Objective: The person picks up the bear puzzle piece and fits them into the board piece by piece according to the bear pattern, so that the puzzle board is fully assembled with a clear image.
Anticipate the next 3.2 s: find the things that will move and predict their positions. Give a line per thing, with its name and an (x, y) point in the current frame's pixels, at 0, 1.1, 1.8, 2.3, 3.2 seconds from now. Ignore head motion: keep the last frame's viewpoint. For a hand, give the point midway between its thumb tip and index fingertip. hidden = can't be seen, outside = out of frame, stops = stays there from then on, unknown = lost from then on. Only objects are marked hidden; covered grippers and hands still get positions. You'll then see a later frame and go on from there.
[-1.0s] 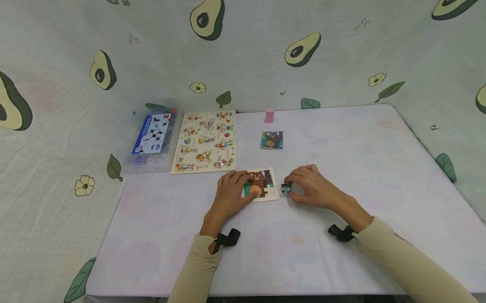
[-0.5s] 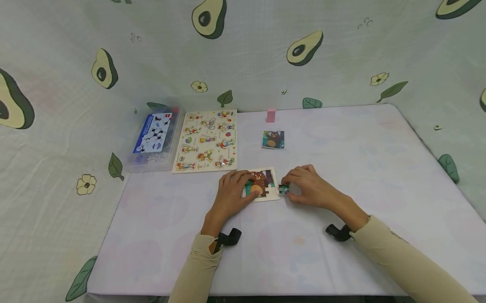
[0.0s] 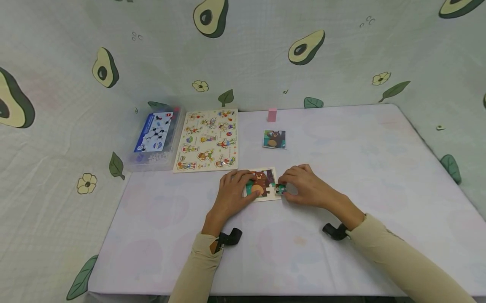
small teal and brown jigsaw piece: (280, 189) (274, 190) (271, 192) (270, 192) (274, 192)
right hand: (284, 191) (278, 191) (274, 194) (274, 195) (287, 194)

